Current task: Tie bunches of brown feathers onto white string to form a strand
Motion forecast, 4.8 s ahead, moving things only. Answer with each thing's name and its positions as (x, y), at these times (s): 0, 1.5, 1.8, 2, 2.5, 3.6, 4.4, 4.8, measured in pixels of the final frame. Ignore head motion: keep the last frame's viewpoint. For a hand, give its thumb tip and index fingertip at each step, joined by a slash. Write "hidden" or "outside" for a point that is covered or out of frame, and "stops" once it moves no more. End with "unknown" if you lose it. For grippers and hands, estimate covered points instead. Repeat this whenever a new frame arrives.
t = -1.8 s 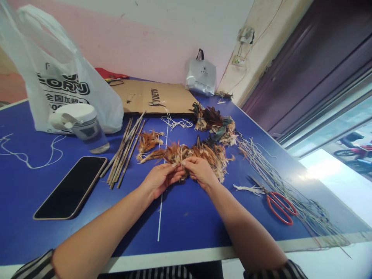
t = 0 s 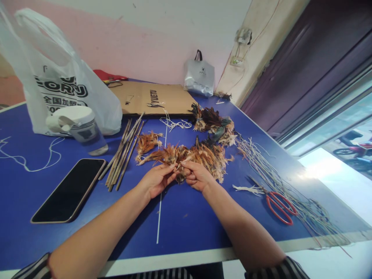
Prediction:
left hand: (175, 167)/(177, 165) (182, 172)/(182, 170) (183, 172)/(183, 170) (178, 168)/(180, 170) (177, 167)/(180, 168) (178, 167)/(180, 168) (181, 171)/(182, 170) (182, 171)/(182, 169)
right hand: (181, 163)/(184, 166) (181, 173)/(183, 176) (180, 174)/(182, 174) (182, 168)/(184, 169) (182, 162)/(184, 166) (183, 160)/(185, 161) (178, 170)/(178, 169) (177, 171)/(177, 171)

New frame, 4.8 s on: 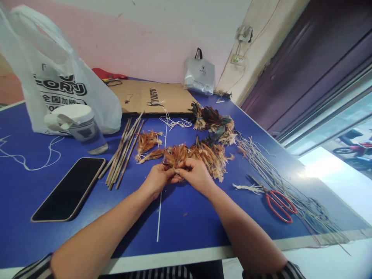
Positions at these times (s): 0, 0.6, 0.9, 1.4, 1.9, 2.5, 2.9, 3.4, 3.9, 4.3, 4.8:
small bunch of brown feathers: (176, 157) (175, 157) (168, 156) (173, 157) (174, 157) (184, 161) (184, 162) (174, 158) (174, 156) (183, 161) (186, 160)
left hand: (182, 170)/(182, 168) (182, 172)/(183, 167) (177, 166)/(178, 163) (179, 167)/(181, 167) (181, 169)/(181, 169) (186, 173)/(184, 178) (186, 178)/(184, 182) (178, 167)/(182, 168) (180, 166)/(183, 165) (184, 172)/(184, 177) (184, 172)/(182, 180)
right hand: (177, 170)/(177, 170) (180, 165)/(180, 166) (182, 163)/(182, 160) (181, 165)/(180, 166) (180, 165)/(182, 160) (178, 167)/(177, 166) (178, 171)/(177, 170) (175, 176)/(179, 154) (175, 175)/(178, 158) (178, 169)/(177, 168) (178, 167)/(176, 166)

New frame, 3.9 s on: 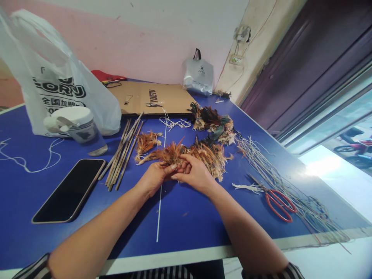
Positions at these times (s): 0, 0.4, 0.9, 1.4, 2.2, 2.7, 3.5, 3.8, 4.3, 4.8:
small bunch of brown feathers: (173, 157) (181, 161) (184, 160) (178, 157) stops
short white string: hidden hidden hidden hidden hidden hidden hidden (255, 179) (260, 173) (262, 171)
short white string: hidden hidden hidden hidden hidden hidden hidden (247, 179) (238, 197) (238, 197)
small bundle of short white strings: (246, 187) (246, 187) (246, 187) (246, 187) (246, 187) (246, 187) (246, 187) (255, 184) (247, 183) (247, 183)
left hand: (179, 167)/(181, 165) (183, 172)/(183, 177) (183, 172)/(181, 180) (179, 167)/(178, 174) (181, 169)/(180, 173) stops
right hand: (174, 175)/(177, 159) (177, 169)/(176, 169) (177, 167)/(175, 167) (180, 164)/(180, 165) (257, 188)/(251, 187) (261, 179)/(257, 178) (257, 185)/(253, 185) (264, 179)/(261, 179) (269, 170)/(271, 170) (274, 165)/(277, 165)

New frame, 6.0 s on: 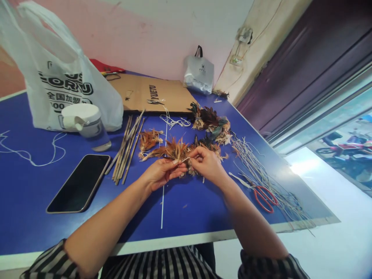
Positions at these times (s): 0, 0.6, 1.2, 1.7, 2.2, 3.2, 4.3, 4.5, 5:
small bunch of brown feathers: (177, 153) (180, 156) (179, 157) (186, 181) (198, 185) (192, 163) (188, 159) stops
short white string: (185, 160) (185, 164) (183, 163) (175, 175) (186, 182) (184, 173) (182, 169) (182, 168) (179, 167)
left hand: (180, 163)/(183, 164) (183, 166)/(182, 170) (182, 166)/(180, 171) (187, 186)/(182, 191) (192, 190)/(185, 199) (190, 174)/(189, 180) (185, 168)/(182, 176) (183, 167)/(181, 172) (181, 168)/(181, 174)
right hand: (192, 160)/(191, 160) (192, 163)/(190, 165) (192, 162)/(189, 163) (179, 176)/(180, 180) (190, 179)/(184, 179) unknown

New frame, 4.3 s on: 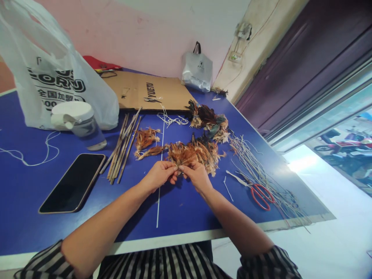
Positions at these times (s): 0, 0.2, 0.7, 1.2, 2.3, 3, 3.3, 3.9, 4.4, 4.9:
small bunch of brown feathers: (184, 158) (182, 156) (181, 159) (191, 166) (176, 153) (164, 178) (158, 180) (159, 179) (161, 178) (163, 180)
short white string: (178, 167) (178, 166) (175, 166) (183, 171) (174, 163) (164, 175) (162, 176) (159, 176) (162, 178) (165, 180)
left hand: (181, 167)/(178, 175) (179, 165)/(177, 170) (177, 166)/(177, 173) (184, 173)/(182, 181) (176, 162)/(177, 164) (164, 175)/(166, 174) (159, 178)/(160, 177) (159, 180)/(160, 180) (159, 181)/(159, 182) (164, 182)/(163, 185)
right hand: (180, 167)/(181, 168) (179, 168)/(180, 169) (179, 173)/(176, 177) (186, 165)/(187, 169) (175, 165)/(177, 167) (169, 184)/(163, 181) (161, 181)/(158, 182) (158, 174)/(161, 176) (159, 169)/(162, 178) (160, 163)/(161, 181)

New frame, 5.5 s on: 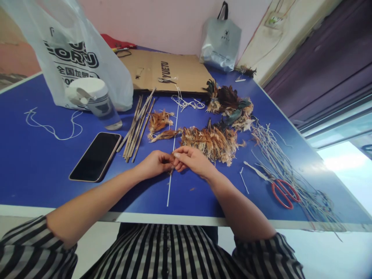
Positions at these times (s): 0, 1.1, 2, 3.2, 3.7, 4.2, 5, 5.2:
small bunch of brown feathers: (173, 164) (175, 159) (174, 159) (175, 161) (176, 161) (176, 162) (173, 155) (176, 162)
left hand: (176, 168)/(176, 169) (177, 167)/(175, 168) (174, 169)/(176, 169) (172, 167)/(174, 169) (171, 168)/(173, 170) (167, 168)/(170, 171) (165, 161)/(167, 164) (169, 168)/(172, 169)
right hand: (174, 154)/(173, 156) (179, 170)/(179, 168) (180, 166)/(174, 167) (179, 169)/(177, 167) (181, 170)/(178, 170) (187, 172)/(184, 175) (180, 171)/(181, 171) (176, 165)/(179, 173)

